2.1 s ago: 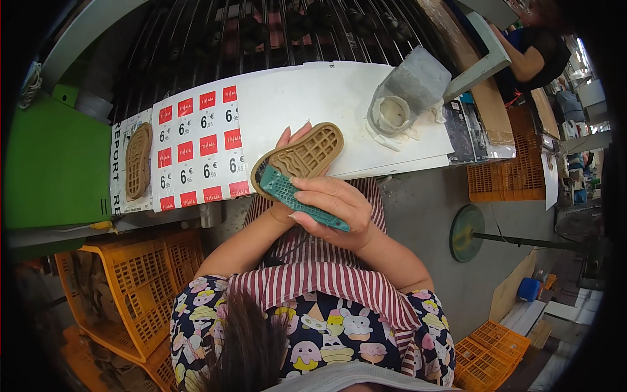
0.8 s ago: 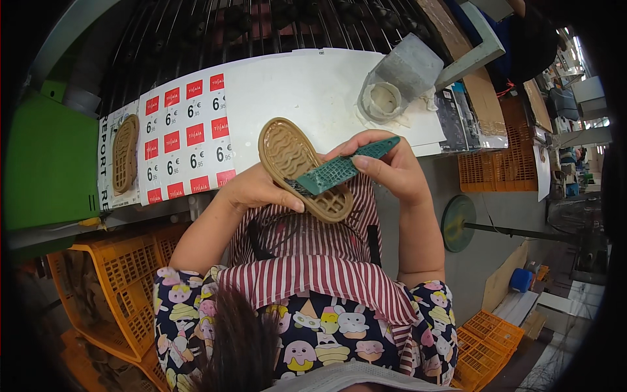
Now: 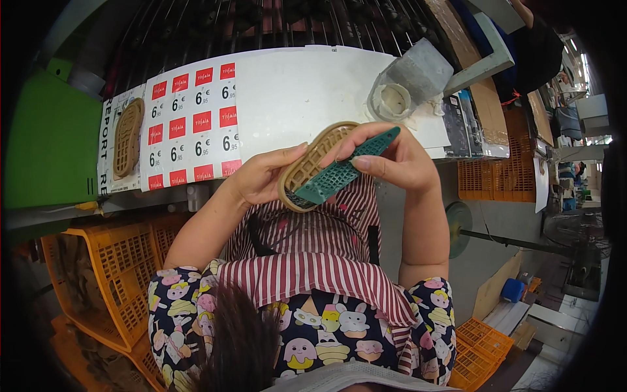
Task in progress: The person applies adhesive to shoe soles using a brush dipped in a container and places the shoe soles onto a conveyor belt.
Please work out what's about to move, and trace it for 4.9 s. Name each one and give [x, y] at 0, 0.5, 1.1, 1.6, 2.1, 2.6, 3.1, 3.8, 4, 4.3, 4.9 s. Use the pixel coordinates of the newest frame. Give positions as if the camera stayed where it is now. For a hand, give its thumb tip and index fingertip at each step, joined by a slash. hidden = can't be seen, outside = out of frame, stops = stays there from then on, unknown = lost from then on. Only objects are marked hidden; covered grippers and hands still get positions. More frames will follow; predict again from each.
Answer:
green adhesive brush: [345, 170] [373, 134] [343, 159] [384, 130] [369, 128] [364, 136] [373, 128] [375, 126] [375, 128] [397, 123] [404, 111]
tan rubber shoe sole: [318, 165] [312, 159] [307, 132] [288, 110] outside hidden hidden hidden hidden hidden hidden
tan rubber shoe sole: [127, 137] [127, 137] [127, 137] [127, 137] [127, 137] [127, 137] [125, 131] [203, 101] [248, 103] [224, 105] [252, 109]
tan rubber shoe sole: hidden hidden hidden hidden hidden hidden hidden [215, 94] [264, 98] [252, 107] [252, 107]
left hand: [293, 141]/[325, 147] [284, 137]/[323, 151] [274, 119]/[308, 125] [257, 110]/[291, 112] outside/[411, 8] outside [155, 113]/[125, 98] [207, 133]/[180, 102] [243, 129]/[220, 93] [212, 97]/[211, 90] [222, 106]/[259, 98]
right hand: [360, 162]/[345, 151] [383, 131]/[372, 125] [354, 163]/[342, 153] [392, 134]/[387, 122] [379, 130]/[372, 121] [374, 138]/[369, 129] [386, 134]/[383, 122] [389, 130]/[385, 121] [388, 132]/[384, 122] [410, 128]/[406, 117] [401, 109]/[408, 108]

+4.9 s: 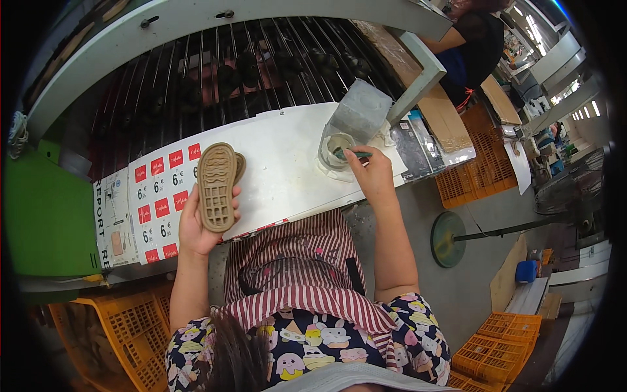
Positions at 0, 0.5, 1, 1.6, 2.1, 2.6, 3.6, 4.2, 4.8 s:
green adhesive brush: [352, 154] [360, 159] [343, 183] [304, 205] [278, 233] [297, 221] [319, 219] [304, 226] [338, 176]
tan rubber shoe sole: [218, 187] [233, 183] [254, 192] [264, 204] [271, 202] [278, 218] [264, 204] [288, 234] [282, 207]
left hand: [195, 186]/[223, 174] [244, 203]/[244, 167] [282, 199]/[246, 161] [289, 206]/[255, 170] [291, 205]/[260, 172] [309, 232]/[312, 204] [261, 218]/[280, 189] [276, 210]/[303, 218] [254, 198]/[289, 201]
right hand: [348, 153]/[356, 150] [359, 154]/[363, 158] [347, 191]/[351, 179] [304, 216]/[310, 201] [280, 243]/[281, 226] [304, 229]/[298, 211] [330, 214]/[319, 204] [314, 226]/[301, 222] [346, 178]/[339, 168]

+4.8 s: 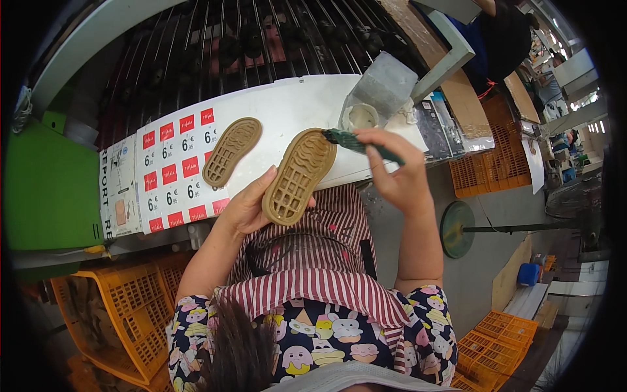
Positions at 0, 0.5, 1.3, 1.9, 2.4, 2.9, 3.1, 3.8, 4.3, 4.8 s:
green adhesive brush: [362, 146] [360, 157] [350, 151] [346, 158] [356, 150] [383, 125] [379, 125] [391, 138] [342, 164] [323, 176]
tan rubber shoe sole: [300, 176] [294, 154] outside outside hidden hidden hidden hidden hidden hidden
tan rubber shoe sole: [231, 152] [231, 152] [231, 152] [231, 152] [236, 147] [227, 152] [244, 159] [258, 156] [267, 168] [275, 174]
left hand: [269, 165]/[306, 171] [266, 155]/[296, 153] outside [360, 76]/[360, 60] [231, 169]/[215, 142] [217, 152]/[238, 143] [227, 152]/[253, 147] [263, 174]/[262, 139] [297, 175]/[251, 135] [304, 181]/[257, 141]
right hand: [371, 149]/[365, 138] [370, 164]/[363, 153] [361, 152]/[355, 145] [357, 160]/[351, 151] [373, 150]/[367, 142] [383, 126]/[389, 121] [372, 125]/[380, 123] [393, 134]/[393, 136] [343, 172]/[351, 157] [321, 185]/[329, 170]

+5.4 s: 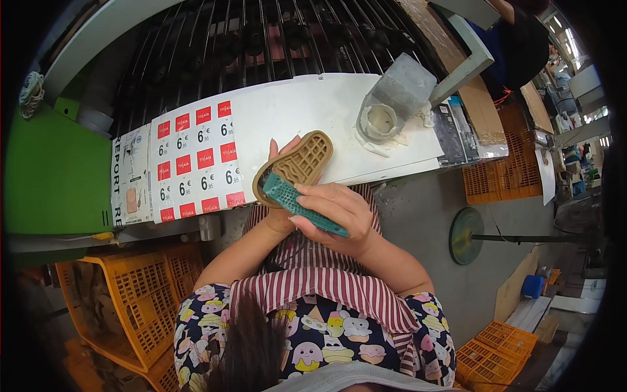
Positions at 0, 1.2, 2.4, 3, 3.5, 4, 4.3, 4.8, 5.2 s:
green adhesive brush: [301, 204] [354, 183] [369, 138] [342, 169] [405, 128] [403, 125] [403, 124] [408, 133] [408, 133]
tan rubber shoe sole: [293, 169] [304, 179] [306, 178] [301, 148] [293, 141] [293, 142] [292, 139] [296, 150] [301, 155]
left hand: [289, 160]/[286, 138] [305, 209]/[315, 159] [280, 160]/[318, 168] [274, 139]/[305, 140] [267, 137]/[298, 135] [271, 142]/[298, 138] [270, 138]/[297, 133] [296, 168]/[298, 137] [295, 176]/[299, 139]
right hand: [298, 216]/[305, 196] [368, 174]/[356, 168] [377, 135]/[370, 127] [355, 172]/[345, 162] [421, 139]/[414, 134] [415, 135]/[396, 142] [413, 135]/[398, 148] [313, 184]/[331, 149] [324, 189]/[329, 151]

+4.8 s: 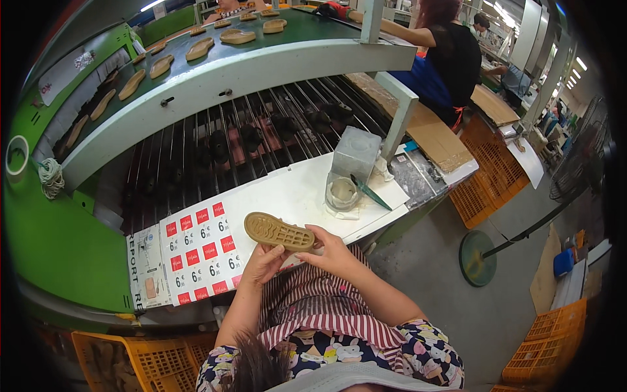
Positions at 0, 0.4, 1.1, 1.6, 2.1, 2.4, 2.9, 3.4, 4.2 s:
tan rubber shoe sole: [279, 232] [283, 235] [314, 18] [320, 41] [314, 33] [310, 27] [302, 16] stops
left hand: [282, 246]/[280, 222] [283, 252]/[282, 223] [261, 248]/[272, 240] [217, 261]/[223, 254] [181, 246]/[187, 231] unknown
right hand: [299, 256]/[309, 225] [306, 257]/[305, 227] [315, 25]/[333, 26] [303, 31]/[312, 20] [264, 35]/[265, 23] [271, 31]/[278, 16] [302, 105]/[306, 78] [303, 138]/[298, 117] [230, 225]/[227, 223]

